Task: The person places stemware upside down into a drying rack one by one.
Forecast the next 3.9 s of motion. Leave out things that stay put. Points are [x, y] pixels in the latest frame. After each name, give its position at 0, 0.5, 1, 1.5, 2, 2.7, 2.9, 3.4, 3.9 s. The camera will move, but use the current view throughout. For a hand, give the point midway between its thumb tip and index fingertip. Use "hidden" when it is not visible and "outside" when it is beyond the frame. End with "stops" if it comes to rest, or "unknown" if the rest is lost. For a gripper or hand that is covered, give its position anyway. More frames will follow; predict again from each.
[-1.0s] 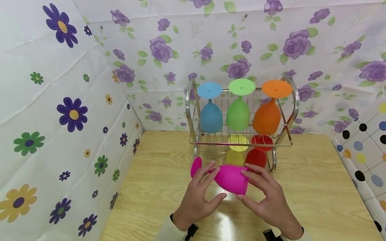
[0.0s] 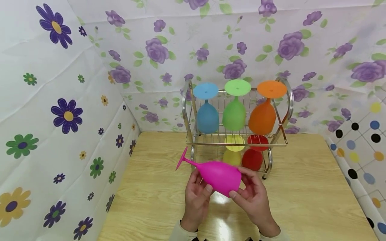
pink plastic wine glass: [213, 174] [214, 173] [209, 169] [206, 169] [207, 169] [208, 162] [208, 161] [209, 158] [209, 154]
left hand: [206, 172] [209, 172] [204, 170] [203, 169] [204, 167] [206, 159] [206, 159] [206, 156] [208, 151]
right hand: [231, 178] [233, 177] [241, 172] [254, 167] [263, 163] [265, 160] stops

